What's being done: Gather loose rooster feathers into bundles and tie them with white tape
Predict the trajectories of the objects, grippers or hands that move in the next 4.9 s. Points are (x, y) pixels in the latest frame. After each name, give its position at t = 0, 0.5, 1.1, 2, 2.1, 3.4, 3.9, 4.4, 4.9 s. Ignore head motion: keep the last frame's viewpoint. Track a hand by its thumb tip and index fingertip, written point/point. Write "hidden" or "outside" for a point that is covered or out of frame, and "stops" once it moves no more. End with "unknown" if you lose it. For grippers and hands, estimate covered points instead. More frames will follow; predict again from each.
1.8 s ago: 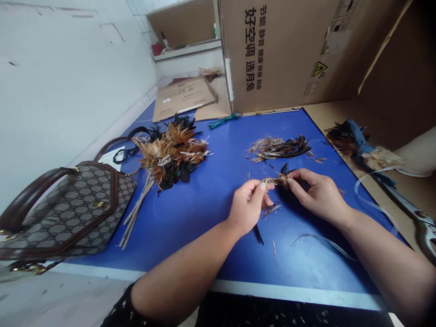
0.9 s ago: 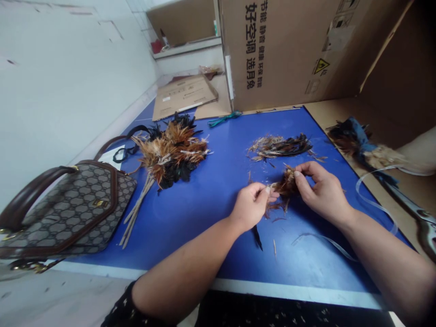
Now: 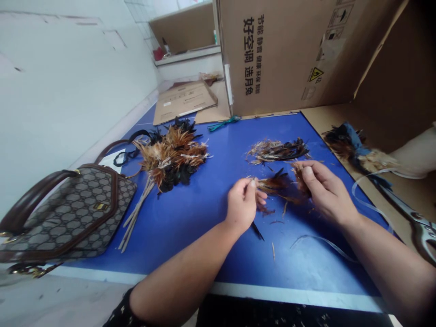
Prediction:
bundle of aligned brown and black feathers: (253, 207) (255, 212) (261, 212) (257, 209) (251, 201) (262, 210) (258, 209) (259, 210) (255, 198)
handful of loose brown feathers: (300, 179) (283, 189) (274, 196) (271, 196) (277, 190) stops
left hand: (257, 179)/(259, 185) (259, 180)/(262, 191) (270, 186)/(271, 187) (256, 179)/(257, 189) (245, 175)/(248, 187) (271, 188)/(268, 191) (265, 183)/(263, 189) (265, 181)/(263, 193) (248, 176)/(251, 186)
right hand: (302, 170)/(294, 169) (285, 181)/(284, 187) (275, 193)/(274, 201) (273, 192)/(274, 202) (278, 186)/(277, 193) (273, 188)/(275, 194) (271, 191)/(274, 195) (270, 191)/(271, 195) (274, 188)/(276, 192)

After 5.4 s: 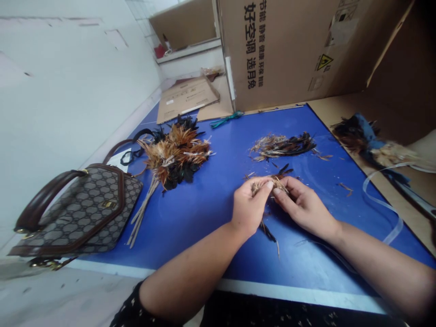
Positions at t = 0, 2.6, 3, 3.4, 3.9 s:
handful of loose brown feathers: (280, 189) (287, 183) (288, 182) (285, 187) (285, 187)
right hand: (274, 190)/(275, 194) (283, 181)/(285, 185) (285, 179)/(287, 183) (278, 187)/(280, 190) (278, 185)/(280, 190)

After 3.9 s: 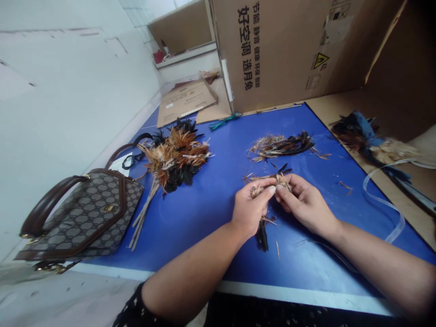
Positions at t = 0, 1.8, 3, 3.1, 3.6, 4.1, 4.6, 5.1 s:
bundle of aligned brown and black feathers: (260, 216) hidden (271, 219) (271, 219) (270, 219) (267, 209) (280, 222) (275, 221)
right hand: (276, 186)/(278, 190) (277, 182)/(280, 190) (279, 192)/(278, 193) (279, 191)/(280, 197) (278, 194)/(267, 197) (283, 179)/(283, 187) (283, 196)/(271, 189) (281, 197)/(269, 191)

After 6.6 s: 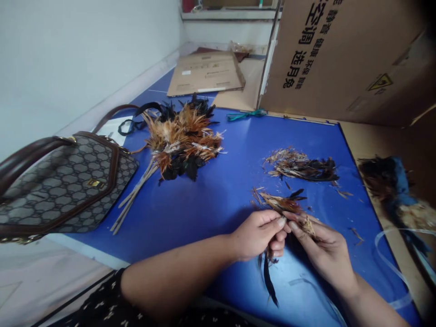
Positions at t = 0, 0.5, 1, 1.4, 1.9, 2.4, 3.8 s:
bundle of aligned brown and black feathers: (270, 251) (267, 240) (269, 245) (266, 240) (267, 240) (266, 239) (274, 240)
handful of loose brown feathers: (306, 225) (300, 219) (292, 219) (295, 218) (289, 217) (289, 217) hidden
left hand: (291, 220)/(286, 231) (281, 205)/(274, 217) (291, 214)/(282, 216) (288, 210)/(278, 213) (287, 212)/(279, 214) (289, 214)/(279, 213) (285, 210)/(288, 214)
right hand: (291, 229)/(284, 219) (300, 223)/(294, 220) (296, 219)/(294, 235) (301, 218)/(296, 232) (296, 220)/(291, 231) (295, 219)/(291, 231) unknown

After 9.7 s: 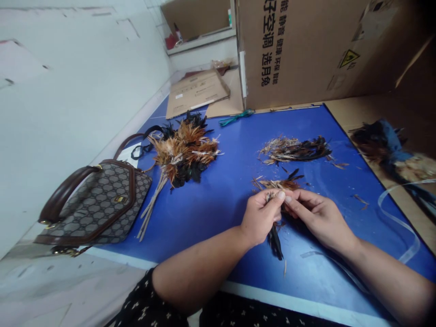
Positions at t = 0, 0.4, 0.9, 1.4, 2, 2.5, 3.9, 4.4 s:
bundle of aligned brown and black feathers: (273, 224) (272, 231) (283, 232) (284, 232) (281, 237) stops
left hand: (285, 193)/(290, 196) (293, 203)/(288, 212) (295, 204)/(294, 211) (295, 206)/(293, 218) (296, 211)/(292, 221) (300, 215)/(293, 222) (300, 210)/(289, 216) (301, 216)/(291, 220)
right hand: (285, 199)/(286, 208) (292, 203)/(287, 199) (293, 200)/(293, 205) (293, 202)/(291, 205) (293, 204)/(284, 198) (290, 208)/(283, 204) (291, 206)/(287, 205) (291, 200)/(295, 208)

